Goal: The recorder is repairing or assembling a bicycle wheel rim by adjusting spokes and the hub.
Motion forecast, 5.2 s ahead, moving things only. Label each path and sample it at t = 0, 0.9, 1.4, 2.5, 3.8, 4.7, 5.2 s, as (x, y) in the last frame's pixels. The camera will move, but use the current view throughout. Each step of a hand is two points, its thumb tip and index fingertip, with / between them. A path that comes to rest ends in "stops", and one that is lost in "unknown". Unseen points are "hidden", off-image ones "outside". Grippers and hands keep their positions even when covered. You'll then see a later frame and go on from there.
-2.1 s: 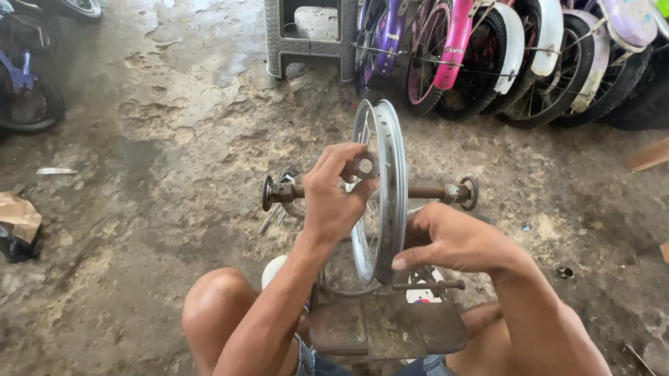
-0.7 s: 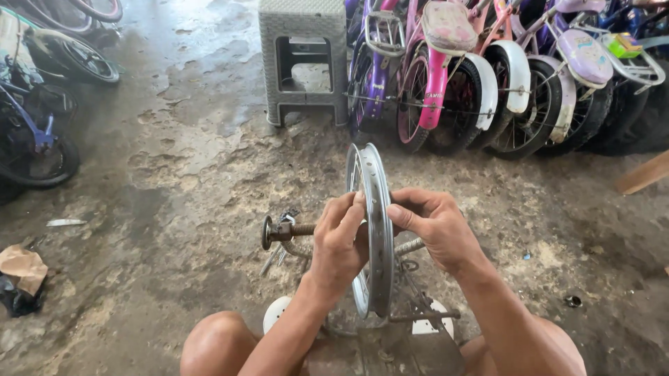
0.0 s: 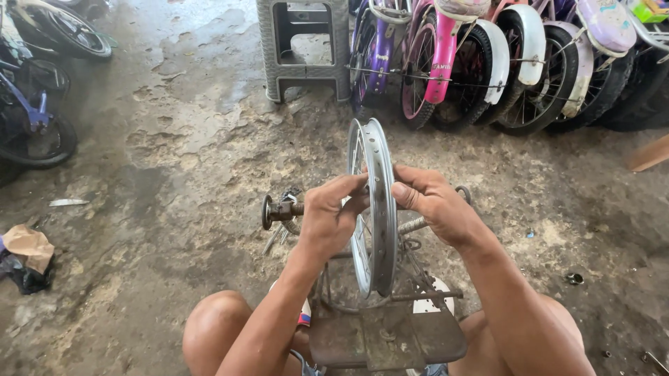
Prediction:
silver spoked bicycle wheel: (373, 208) (371, 209) (368, 204) (373, 209) (376, 212) (360, 203) (363, 201)
round metal spoke wrench: (364, 190) (363, 177) (346, 166) (364, 185) hidden hidden hidden
left hand: (367, 199)/(371, 174) (365, 171)/(371, 176) (361, 175)/(344, 162) (377, 201)/(366, 165) (370, 173)/(370, 170) (367, 204)/(360, 162) (357, 185)/(361, 167)
right hand: (389, 186)/(369, 173) (390, 188)/(385, 196) (390, 269)/(382, 260) (394, 188)/(385, 177) (392, 190)/(398, 203) (386, 182)/(378, 194) (383, 184)/(381, 179)

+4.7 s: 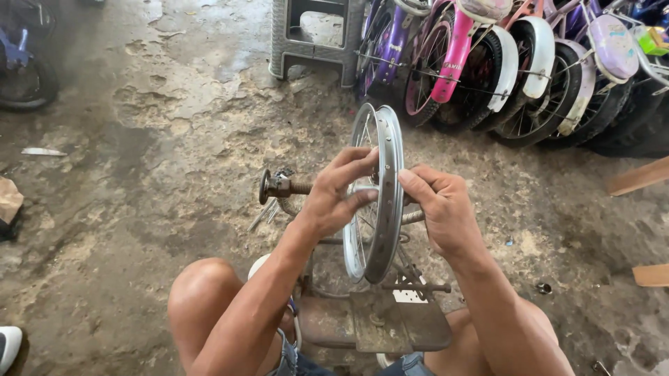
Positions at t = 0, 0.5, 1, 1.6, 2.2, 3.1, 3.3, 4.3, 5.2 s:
silver spoked bicycle wheel: (374, 193) (378, 191) (386, 190) (395, 198) (383, 195) (385, 197) (387, 198) (384, 204) (383, 196)
round metal spoke wrench: hidden hidden hidden (344, 152) (371, 178) hidden hidden hidden (346, 154)
left hand: (381, 194)/(381, 150) (372, 174)/(380, 157) (382, 184)/(383, 145) (357, 165)/(357, 139) (380, 193)/(375, 157) (380, 194)/(388, 163) (377, 194)/(389, 160) (379, 161)/(375, 166) (351, 155)/(348, 151)
right hand: (404, 175)/(393, 186) (402, 177)/(398, 171) (409, 175)/(420, 154) (415, 160)/(412, 180) (420, 186)/(414, 185) (412, 179)/(388, 172) (411, 179)/(385, 171) (406, 176)/(405, 200) (408, 157)/(404, 177)

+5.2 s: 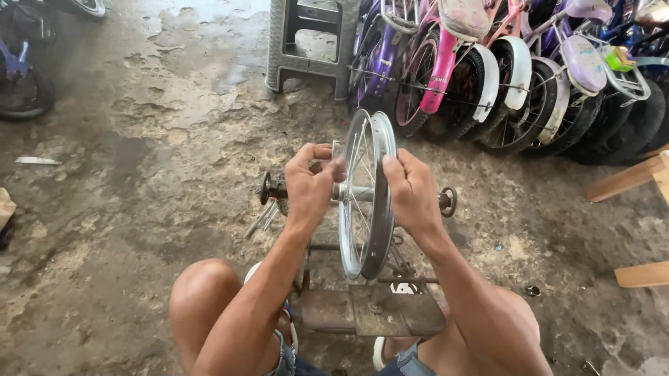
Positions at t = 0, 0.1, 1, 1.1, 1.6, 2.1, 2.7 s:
round metal spoke wrench: (333, 155) (336, 154) (361, 183) (362, 184) (364, 188) (361, 184) (358, 179)
left hand: (338, 156)/(335, 152) (351, 165)/(342, 156) (366, 198)/(365, 166) (367, 201)/(367, 169) (362, 198)/(371, 169) (371, 197)/(373, 169) (363, 190)/(356, 172)
right hand: (390, 158)/(387, 176) (392, 180)/(387, 197) (388, 183)/(391, 185) (388, 182)/(391, 182) (385, 186)/(379, 178) (385, 184)/(380, 181) (380, 188)/(385, 190)

